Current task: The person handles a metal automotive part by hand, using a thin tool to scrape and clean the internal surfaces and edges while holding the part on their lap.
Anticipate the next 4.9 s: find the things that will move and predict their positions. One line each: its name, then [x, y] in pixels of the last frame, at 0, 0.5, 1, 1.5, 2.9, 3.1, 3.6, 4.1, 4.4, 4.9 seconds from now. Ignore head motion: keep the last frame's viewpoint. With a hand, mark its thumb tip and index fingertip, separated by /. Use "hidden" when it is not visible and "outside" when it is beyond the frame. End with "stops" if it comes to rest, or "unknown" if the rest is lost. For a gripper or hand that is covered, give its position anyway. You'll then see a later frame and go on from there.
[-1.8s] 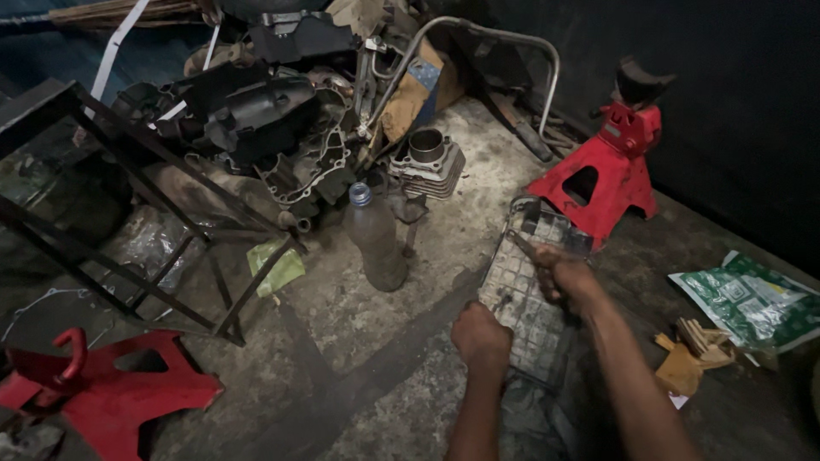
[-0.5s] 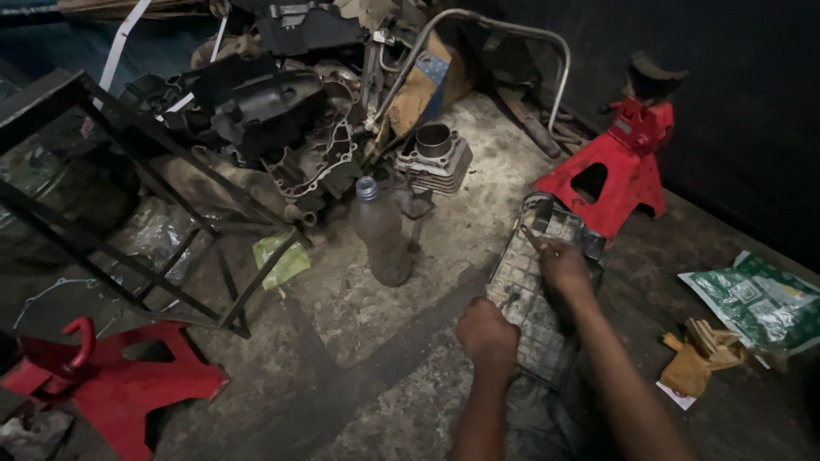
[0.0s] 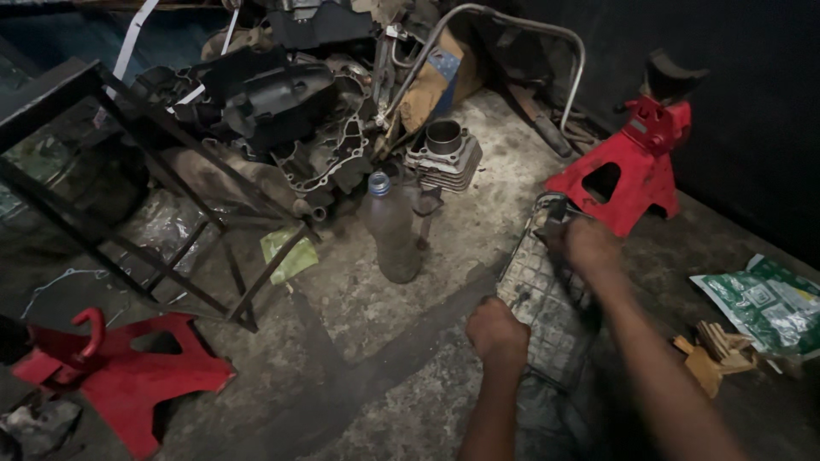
grid-ribbed dirty automotive cover: [546, 295] [545, 295] [534, 349] [535, 334] [528, 333] [531, 331] [530, 325] stops
thin flat metal scraper: [551, 230] [559, 240] [658, 268] [650, 302] [613, 287] [619, 281] [625, 265] [623, 265] [623, 264] [625, 257]
left hand: [520, 328]/[500, 317] [512, 324]/[501, 318] [475, 319]/[471, 305] [477, 296]/[476, 292] [494, 312]/[484, 291] [490, 291]/[485, 294] [488, 296]/[487, 293] [495, 294]/[490, 290] stops
right hand: [555, 238]/[567, 239] [566, 239]/[568, 238] [664, 255]/[656, 247] [635, 300]/[648, 296] [613, 293]/[614, 276] [609, 285]/[616, 264] [608, 271]/[617, 263] [607, 275]/[616, 267] [609, 266]/[618, 262] [607, 267]/[616, 265]

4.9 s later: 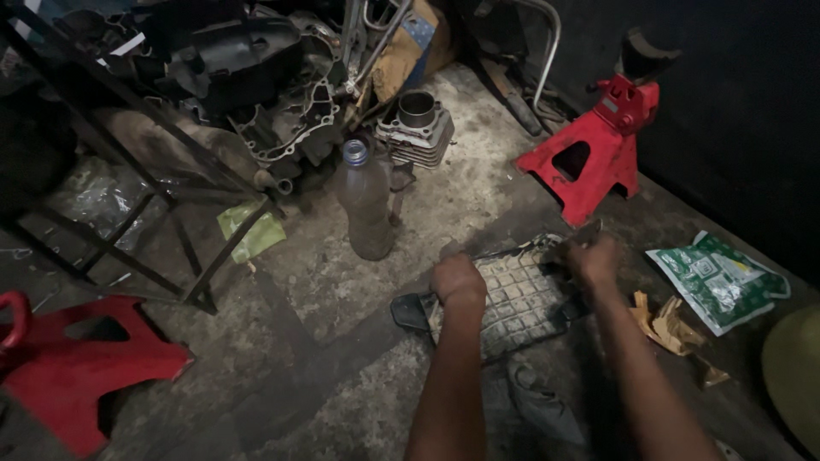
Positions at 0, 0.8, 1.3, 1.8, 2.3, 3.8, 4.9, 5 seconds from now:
thin flat metal scraper: [588, 234] [589, 257] [581, 274] [578, 254] [569, 268] [605, 260] [577, 259] [576, 258]
right hand: [571, 244]/[579, 243] [579, 257]/[592, 252] [571, 280]/[575, 265] [569, 260]/[572, 251] [566, 275]/[563, 262] [578, 259]/[597, 262] [578, 259]/[588, 262] [575, 260]/[584, 262]

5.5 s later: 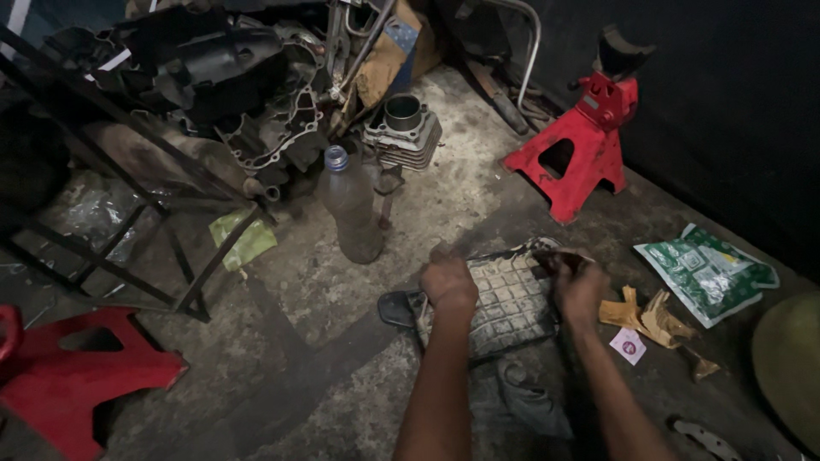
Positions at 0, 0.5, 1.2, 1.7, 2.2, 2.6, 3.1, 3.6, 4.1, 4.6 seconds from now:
thin flat metal scraper: [556, 256] [560, 259] [560, 254] [568, 259] [588, 261] [597, 230] [586, 209] [579, 229] [563, 269] [522, 292]
right hand: [565, 263]/[560, 251] [554, 261]/[554, 253] [554, 257]/[557, 257] [557, 256]/[561, 256] [568, 260]/[584, 261] [578, 228]/[591, 227] [571, 230]/[581, 230] [568, 226]/[579, 225] [565, 256]/[561, 250] [524, 297]/[529, 279]

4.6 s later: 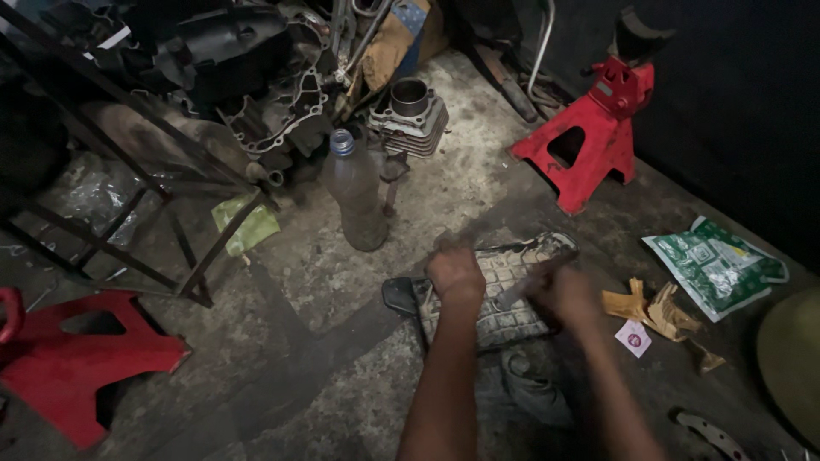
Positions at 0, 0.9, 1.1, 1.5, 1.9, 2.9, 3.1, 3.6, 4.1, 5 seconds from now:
thin flat metal scraper: [528, 284] [524, 281] [520, 282] [515, 287] [555, 276] [548, 251] [548, 251] [540, 256] [543, 251] [552, 246]
right hand: [531, 289]/[536, 271] [511, 309]/[528, 290] [512, 309]/[539, 281] [521, 291]/[533, 291] [562, 269]/[567, 263] [553, 265]/[559, 250] [553, 263]/[556, 252] [549, 266]/[553, 257] [552, 261]/[557, 253] [553, 258]/[558, 251]

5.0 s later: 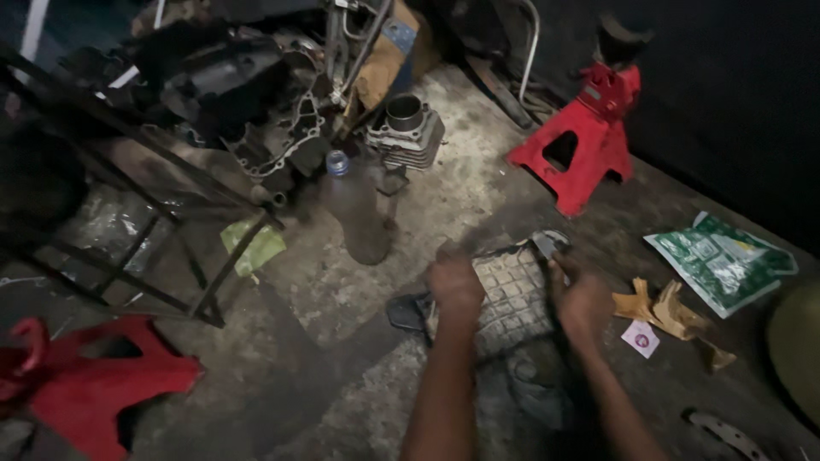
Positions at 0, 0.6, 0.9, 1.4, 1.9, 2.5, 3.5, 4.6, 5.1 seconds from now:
thin flat metal scraper: [551, 254] [546, 265] [546, 259] [543, 264] [540, 260] [538, 263] [541, 254] [547, 244] [538, 267]
right hand: [552, 265]/[557, 257] [551, 272]/[559, 267] [554, 269]/[562, 264] [547, 277]/[555, 274] [545, 272]/[553, 266] [551, 272]/[570, 277] [552, 256]/[563, 257] [552, 251]/[562, 245] [545, 271]/[561, 266]

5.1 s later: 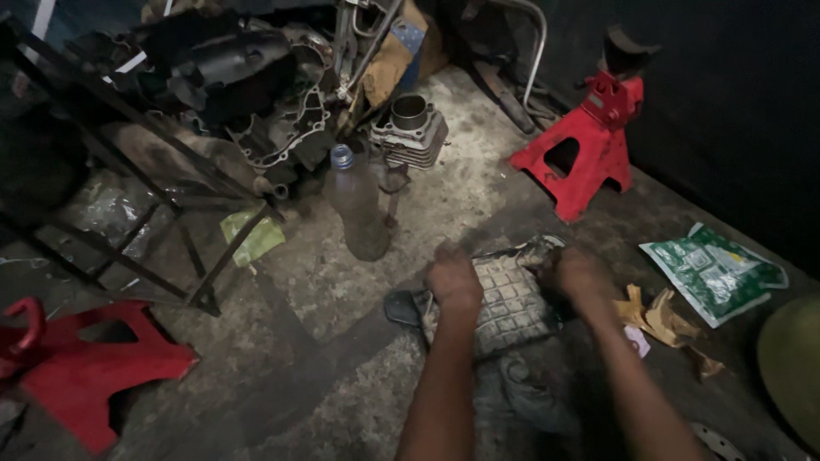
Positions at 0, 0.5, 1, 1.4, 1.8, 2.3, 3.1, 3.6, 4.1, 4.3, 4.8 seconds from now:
left hand: [462, 268]/[457, 255] [462, 280]/[453, 255] [464, 269]/[457, 255] [462, 270]/[455, 251] [462, 275]/[455, 255] [455, 265]/[453, 254] [463, 278]/[454, 258] [467, 284]/[458, 261] [465, 279]/[455, 257] [462, 273]/[453, 250] [472, 289]/[462, 275]
right hand: [543, 270]/[559, 266] [536, 276]/[543, 271] [541, 270]/[550, 271] [538, 268]/[545, 267] [534, 272]/[553, 268] [534, 269]/[541, 262] [547, 272]/[555, 276] [545, 278]/[548, 285] [532, 252]/[529, 279] [532, 255]/[529, 272] [530, 263]/[522, 273]

